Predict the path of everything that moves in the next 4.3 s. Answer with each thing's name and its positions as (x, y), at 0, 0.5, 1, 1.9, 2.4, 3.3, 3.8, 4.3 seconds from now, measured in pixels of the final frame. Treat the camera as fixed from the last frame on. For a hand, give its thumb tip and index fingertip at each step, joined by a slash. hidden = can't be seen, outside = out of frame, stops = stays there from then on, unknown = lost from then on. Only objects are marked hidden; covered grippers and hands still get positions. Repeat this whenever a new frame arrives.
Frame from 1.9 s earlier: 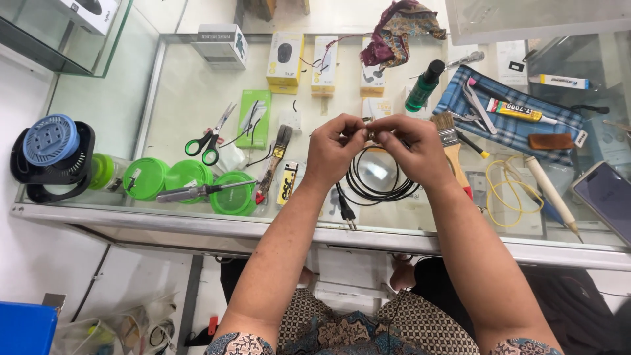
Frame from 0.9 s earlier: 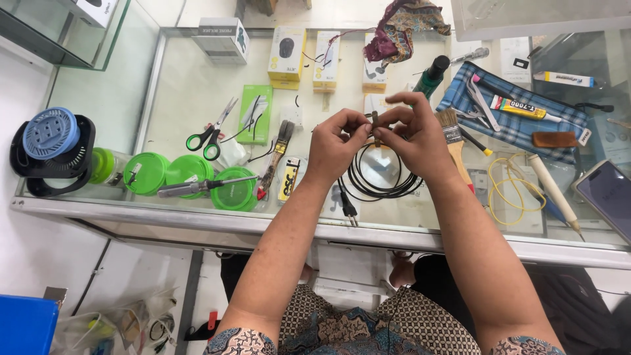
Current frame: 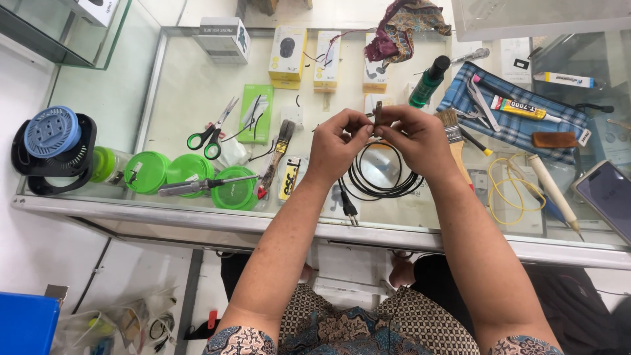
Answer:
right hand: (378, 130)/(379, 114) (376, 131)/(373, 121) (376, 129)/(371, 119) (380, 127)/(372, 121) (375, 130)/(371, 118) (376, 130)/(371, 118) (377, 127)/(367, 122) (377, 128)/(372, 118)

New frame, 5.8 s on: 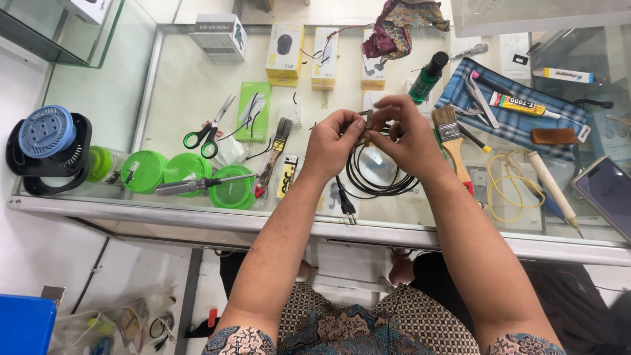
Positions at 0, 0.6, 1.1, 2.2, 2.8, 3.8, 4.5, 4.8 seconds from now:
small brownish metal strip: (369, 124) (363, 130) hidden (391, 119) (385, 129) (358, 182) (358, 173) (359, 173)
left hand: (361, 121)/(364, 123) (355, 118)/(365, 120) (368, 128)/(370, 124) (371, 132)/(371, 122) (349, 140)/(352, 127) (362, 205)/(355, 208) (361, 209)/(352, 211) (359, 209)/(352, 212)
right hand: (369, 133)/(377, 105) (372, 127)/(368, 115) (375, 132)/(375, 119) (379, 128)/(378, 122) (379, 123)/(379, 119) (361, 197)/(364, 180) (366, 192)/(364, 189) (378, 181)/(377, 182)

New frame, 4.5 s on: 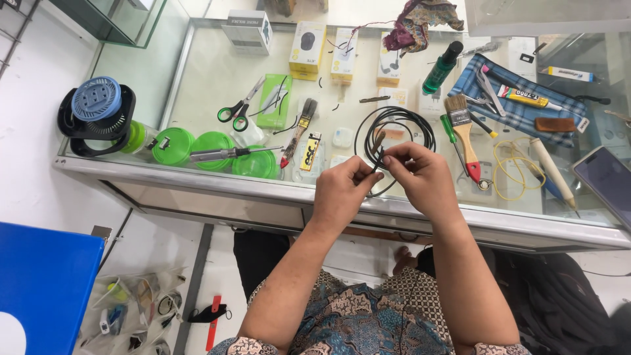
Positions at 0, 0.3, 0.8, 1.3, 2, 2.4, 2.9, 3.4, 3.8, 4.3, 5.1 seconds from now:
black coiled power cord with plug: (394, 138) (393, 138) (393, 138) (395, 138) (395, 138) (395, 138) (395, 138) (393, 138) (391, 142) (398, 133) (412, 133)
small brownish metal strip: (379, 142) (379, 143) (377, 143) (377, 158) (370, 155) (365, 153) (349, 148) (334, 140) (352, 132) (375, 123) (373, 120)
left hand: (379, 175)/(371, 177) (377, 176)/(371, 178) (378, 177)/(370, 178) (375, 164)/(373, 155) (368, 159)/(366, 160) (361, 155)/(361, 156) (348, 149)/(351, 151) (334, 142)/(337, 144) (323, 145)/(330, 145) (277, 176)/(284, 175) (347, 164)/(355, 166)
right hand: (386, 159)/(384, 156) (397, 149)/(396, 149) (389, 166)/(389, 159) (379, 160)/(380, 160) (380, 160)/(377, 160) (387, 153)/(381, 153) (395, 148)/(390, 148) (383, 146)/(378, 142) (368, 148)/(366, 151) (380, 144)/(381, 142) (385, 142)/(382, 136)

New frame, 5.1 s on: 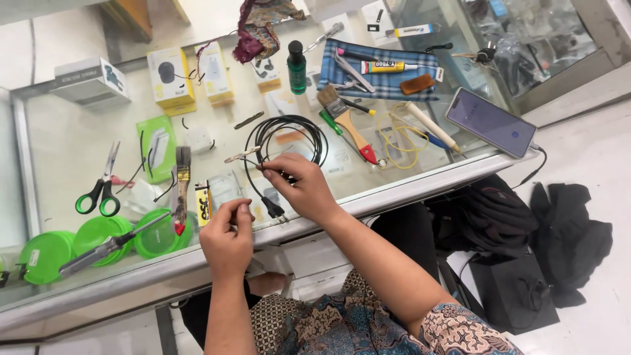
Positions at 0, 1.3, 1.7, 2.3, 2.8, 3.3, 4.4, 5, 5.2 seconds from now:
black coiled power cord with plug: (288, 150) (274, 162) (269, 158) (281, 148) (278, 146) (275, 145) (272, 150) stops
small brownish metal strip: (242, 154) (187, 208) (209, 167) (218, 132) (234, 120) hidden (248, 131) stops
small dark metal strip: (248, 120) (247, 119) (240, 117) (261, 104) (269, 98) (264, 111) (256, 119) stops
left hand: (241, 205)/(250, 203) (224, 216)/(232, 216) (229, 175)/(238, 176) (230, 155)/(217, 143) (232, 112)/(220, 108) (234, 127)/(230, 127) (236, 128)/(235, 130) (243, 128)/(245, 127) (248, 129)/(245, 121)
right hand: (266, 169)/(259, 166) (257, 119)/(250, 111) (250, 115)/(245, 111) (270, 105)/(262, 98) (271, 107)/(269, 97) (273, 113)/(270, 102) (262, 120)/(273, 97) (259, 124)/(260, 106) (260, 123)/(259, 99)

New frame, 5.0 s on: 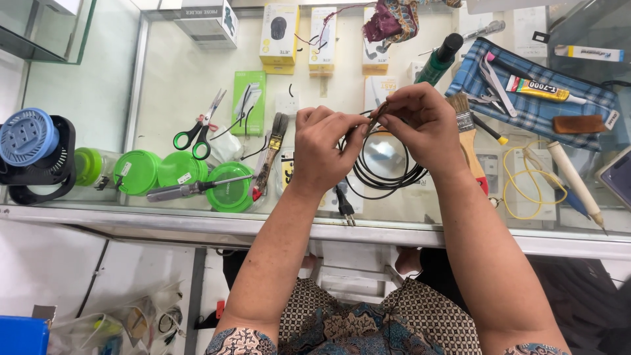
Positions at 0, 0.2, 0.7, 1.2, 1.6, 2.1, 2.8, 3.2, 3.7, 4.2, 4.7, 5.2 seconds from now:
small dark metal strip: (378, 111) (378, 111) (381, 107) (376, 111) (365, 107) (364, 108) (369, 106) (369, 105) (373, 105) (376, 108) (376, 112) (371, 119)
left hand: (365, 123)/(368, 122) (367, 124)/(369, 116) (358, 124)/(359, 118) (366, 122)/(362, 116) (362, 121)/(358, 122) (368, 122)/(364, 119) (371, 122)/(367, 116) (370, 120)/(366, 117) (370, 121)/(366, 116) (366, 121)/(369, 116) (364, 122)/(365, 103) (363, 126)/(370, 109)
right hand: (377, 120)/(387, 102) (378, 119)/(389, 93) (386, 109)/(402, 83) (378, 115)/(392, 85) (371, 125)/(373, 99) (377, 114)/(378, 106) (380, 111)/(387, 99) (379, 110)/(379, 102) (377, 110)/(389, 95) (379, 110)/(392, 91) (379, 115)/(388, 94) (372, 125)/(385, 95)

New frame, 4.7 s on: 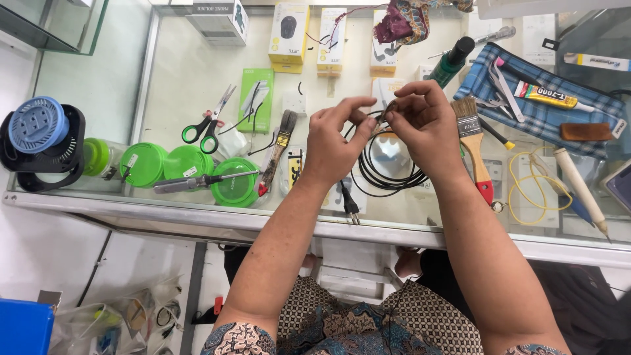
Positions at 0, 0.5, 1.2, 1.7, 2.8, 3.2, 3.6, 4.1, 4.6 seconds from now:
small dark metal strip: (385, 112) (380, 119) (378, 117) (376, 115) stops
left hand: (373, 121)/(376, 102) (372, 125)/(380, 109) (371, 119)/(372, 109) (369, 114)/(368, 98) (374, 123)/(373, 103) (377, 123)/(370, 113) (372, 117)/(363, 103) (374, 118)/(370, 103) (372, 118)/(373, 99)
right hand: (389, 115)/(398, 94) (381, 125)/(395, 95) (378, 124)/(384, 96) (378, 118)/(385, 109) (380, 117)/(382, 110) (385, 112)/(383, 107) (385, 111)/(375, 107) (387, 111)/(380, 106) (383, 115)/(379, 107)

